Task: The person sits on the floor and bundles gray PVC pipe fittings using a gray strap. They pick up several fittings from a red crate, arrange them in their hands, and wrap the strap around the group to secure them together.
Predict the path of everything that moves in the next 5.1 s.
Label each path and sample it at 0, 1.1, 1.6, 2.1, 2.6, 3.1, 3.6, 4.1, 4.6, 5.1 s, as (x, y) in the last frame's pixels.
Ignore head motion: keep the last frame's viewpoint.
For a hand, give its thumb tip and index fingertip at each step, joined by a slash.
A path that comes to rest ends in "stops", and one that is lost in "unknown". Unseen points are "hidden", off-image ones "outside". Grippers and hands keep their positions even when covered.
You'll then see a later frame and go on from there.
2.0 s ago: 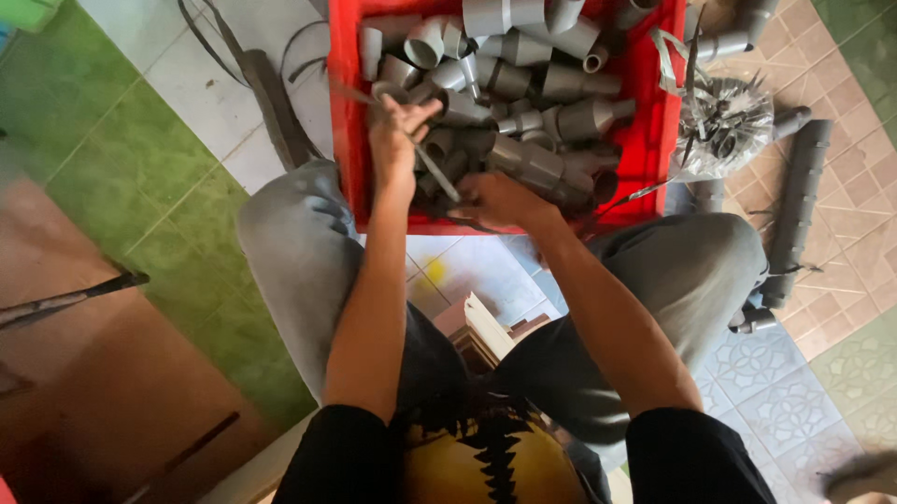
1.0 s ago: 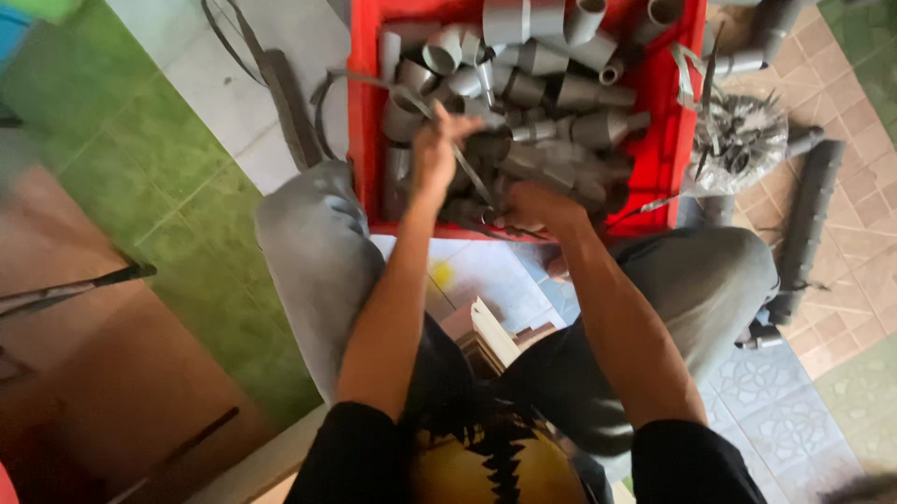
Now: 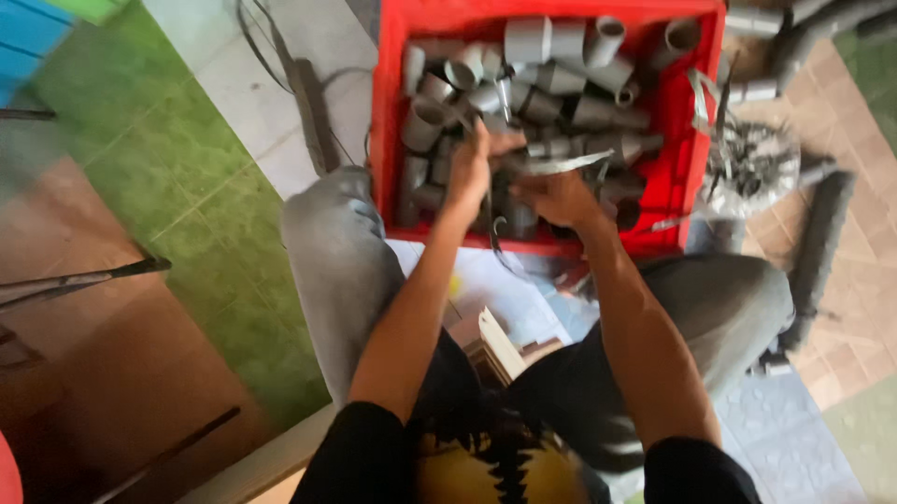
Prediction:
gray plastic strap: (540, 165) (498, 133) (472, 143) (494, 153) (513, 132) (531, 96) (544, 44) (537, 57) (543, 104) (525, 119)
large gray PVC reducer: (544, 39) (544, 39) (544, 39) (544, 39) (544, 39) (544, 39) (544, 39) (556, 42) (497, 83) (469, 155)
left hand: (482, 121)/(518, 139) (445, 110)/(473, 112) (490, 135)/(504, 145) (478, 129)/(498, 135) (489, 114)/(516, 119) (524, 85)/(537, 97) (551, 33)/(547, 27) (537, 36)/(534, 31) (474, 119)/(469, 98) (473, 111)/(449, 124)
right hand: (517, 193)/(517, 173) (565, 140)/(563, 135) (502, 164)/(507, 151) (516, 172)/(517, 163) (522, 168)/(522, 166) (510, 130)/(513, 140) (542, 69)/(524, 72) (544, 74)/(532, 65) (487, 113)/(515, 91) (490, 170)/(492, 164)

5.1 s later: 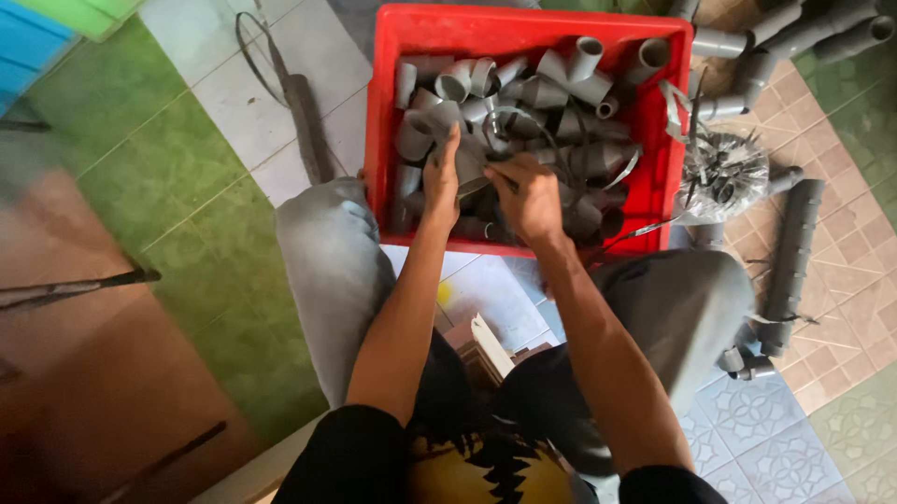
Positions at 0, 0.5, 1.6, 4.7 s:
gray plastic strap: (516, 123) (476, 190) (515, 118) (481, 100)
large gray PVC reducer: (464, 157) (443, 155) (480, 166) (506, 157)
stack of nested gray PVC fittings: (538, 183) (538, 183) (516, 188) (547, 177)
left hand: (468, 113)/(444, 129) (426, 131)/(427, 145) (515, 161)/(480, 153) (466, 114)/(486, 116)
right hand: (484, 171)/(486, 166) (507, 206)/(507, 202) (475, 206)/(507, 169) (507, 204)/(528, 157)

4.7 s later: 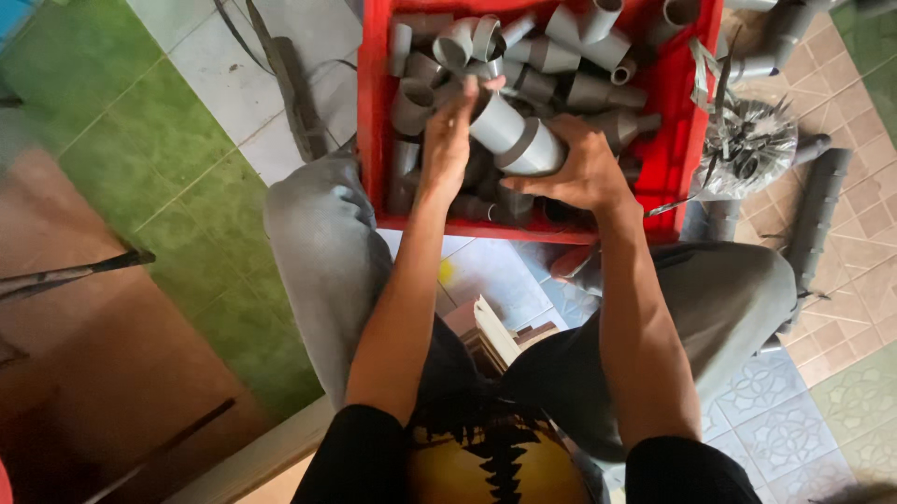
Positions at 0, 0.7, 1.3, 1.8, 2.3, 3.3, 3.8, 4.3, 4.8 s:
gray plastic strap: (484, 70) (403, 104) (409, 54) (422, 69) (457, 52) (458, 66) (477, 61) (483, 94) (493, 81)
large gray PVC reducer: (512, 134) (540, 136) (500, 137) (497, 132) (490, 115) (508, 120) (530, 124) (528, 150) (511, 150)
stack of nested gray PVC fittings: (558, 160) (584, 161) (548, 165) (547, 158) (532, 144) (533, 148) (552, 155) (561, 176) (572, 180)
left hand: (467, 88)/(489, 88) (297, 81)/(337, 47) (456, 87)/(475, 81) (425, 80)/(471, 74) (445, 94)/(463, 89) (473, 90)/(495, 107) (485, 91)/(508, 101) (484, 92)/(514, 98) (492, 100)/(524, 119)
right hand: (513, 188)/(535, 133) (539, 184)/(570, 135) (508, 189)/(528, 130) (501, 183)/(524, 123) (489, 165)/(519, 118) (497, 161)/(530, 120) (516, 162)/(548, 120) (527, 196)/(545, 129) (499, 171)/(497, 125)

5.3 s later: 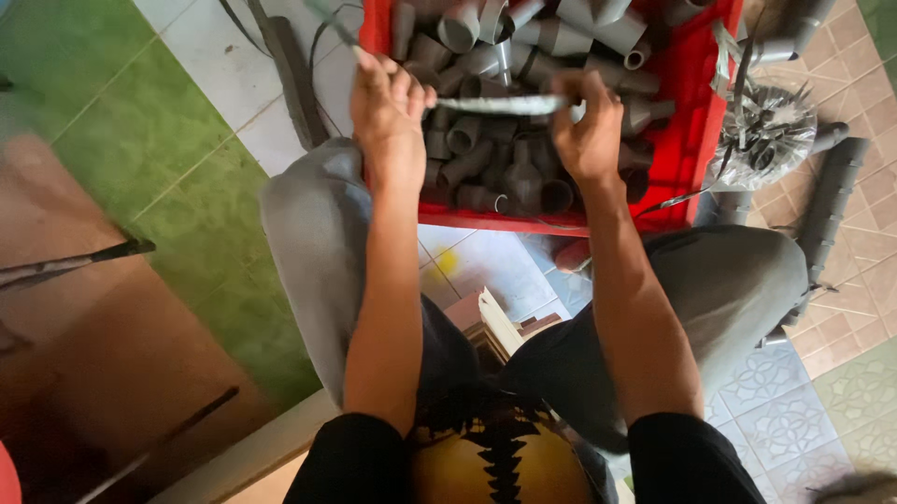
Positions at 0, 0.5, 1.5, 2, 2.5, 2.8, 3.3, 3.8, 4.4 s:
gray plastic strap: (484, 105) (454, 136) (464, 181) (471, 176) (509, 172) (525, 144) (519, 125) (531, 130) (524, 143)
large gray PVC reducer: (545, 110) (573, 78) stops
stack of nested gray PVC fittings: (592, 154) (602, 134) stops
left hand: (360, 58)/(392, 75) (352, 59)/(381, 67) (416, 69)/(437, 86) (360, 59)/(385, 73) (461, 80)/(481, 96) (471, 88)/(485, 99) (439, 93)/(455, 98) (503, 105)/(518, 115) (510, 101)/(519, 109)
right hand: (552, 98)/(547, 91) (500, 172)/(511, 186) (483, 243)/(498, 233) (533, 235)/(554, 269) (549, 216)/(580, 169) (533, 161)/(534, 166) (563, 158)/(573, 163) (536, 171)/(540, 160) (533, 162)/(541, 166)

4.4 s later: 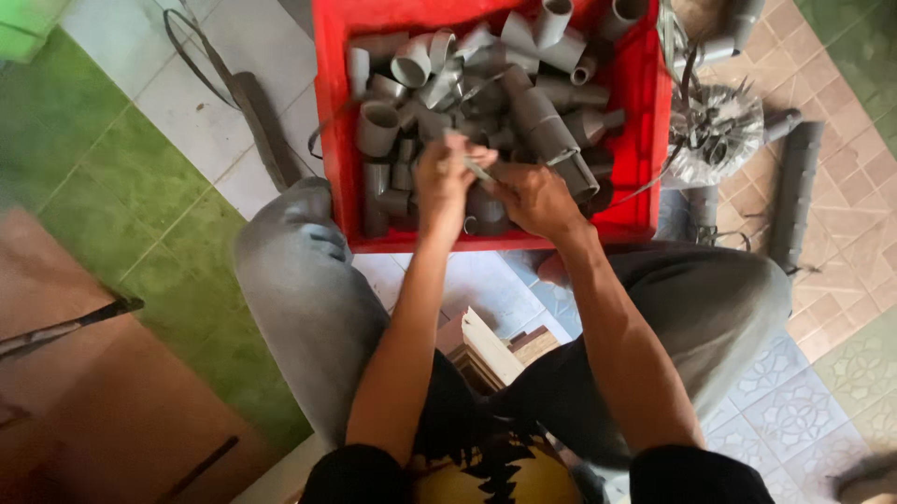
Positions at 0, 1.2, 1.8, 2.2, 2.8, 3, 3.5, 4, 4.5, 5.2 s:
gray plastic strap: (479, 171) (472, 161) (491, 190) (466, 181) (479, 155) (462, 141) (523, 61) (519, 62) (506, 56) (474, 83)
left hand: (456, 135)/(468, 140) (441, 149)/(457, 156) (444, 147)/(461, 157) (416, 152)/(441, 151) (453, 137)/(468, 143) (441, 136)/(451, 139) (482, 80)/(478, 69) (496, 59)/(498, 50) (493, 67)/(495, 45) (500, 80)/(501, 87)
right hand: (492, 186)/(501, 189) (518, 217)/(520, 185) (506, 226)/(518, 164) (497, 208)/(503, 179) (497, 165)/(500, 182) (475, 154)/(475, 172) (542, 62)/(536, 90) (530, 57)/(529, 66) (520, 56)/(525, 61) (536, 69)/(541, 79)

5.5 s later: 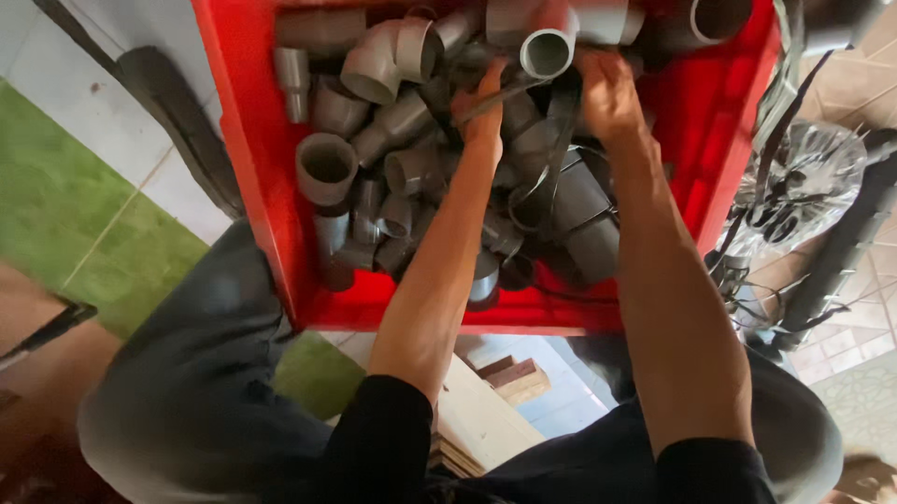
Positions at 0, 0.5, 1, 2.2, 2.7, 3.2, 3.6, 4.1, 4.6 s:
gray plastic strap: (502, 95) (518, 168) (511, 78) (471, 300) (434, 277) (455, 294) (479, 286) (499, 214) (499, 231)
gray PVC reducer with narrow neck: hidden (482, 68) (461, 128) (403, 250) (391, 243) (387, 236) (404, 237) (432, 246) (432, 268)
left hand: (498, 63)/(484, 81) (507, 77)/(501, 74) (446, 118)/(459, 122) (370, 253)/(408, 215) (354, 256)/(391, 214) (363, 245)/(381, 204) (431, 245)/(384, 214) (468, 264)/(419, 219) (452, 276)/(415, 232)
right hand: (589, 79)/(590, 75) (533, 74)/(518, 63) (528, 115)/(530, 133) (483, 357)/(494, 360) (494, 319)/(504, 327) (499, 324)/(512, 322) (488, 318)/(504, 292) (481, 283)/(496, 274) (465, 302)/(497, 268)

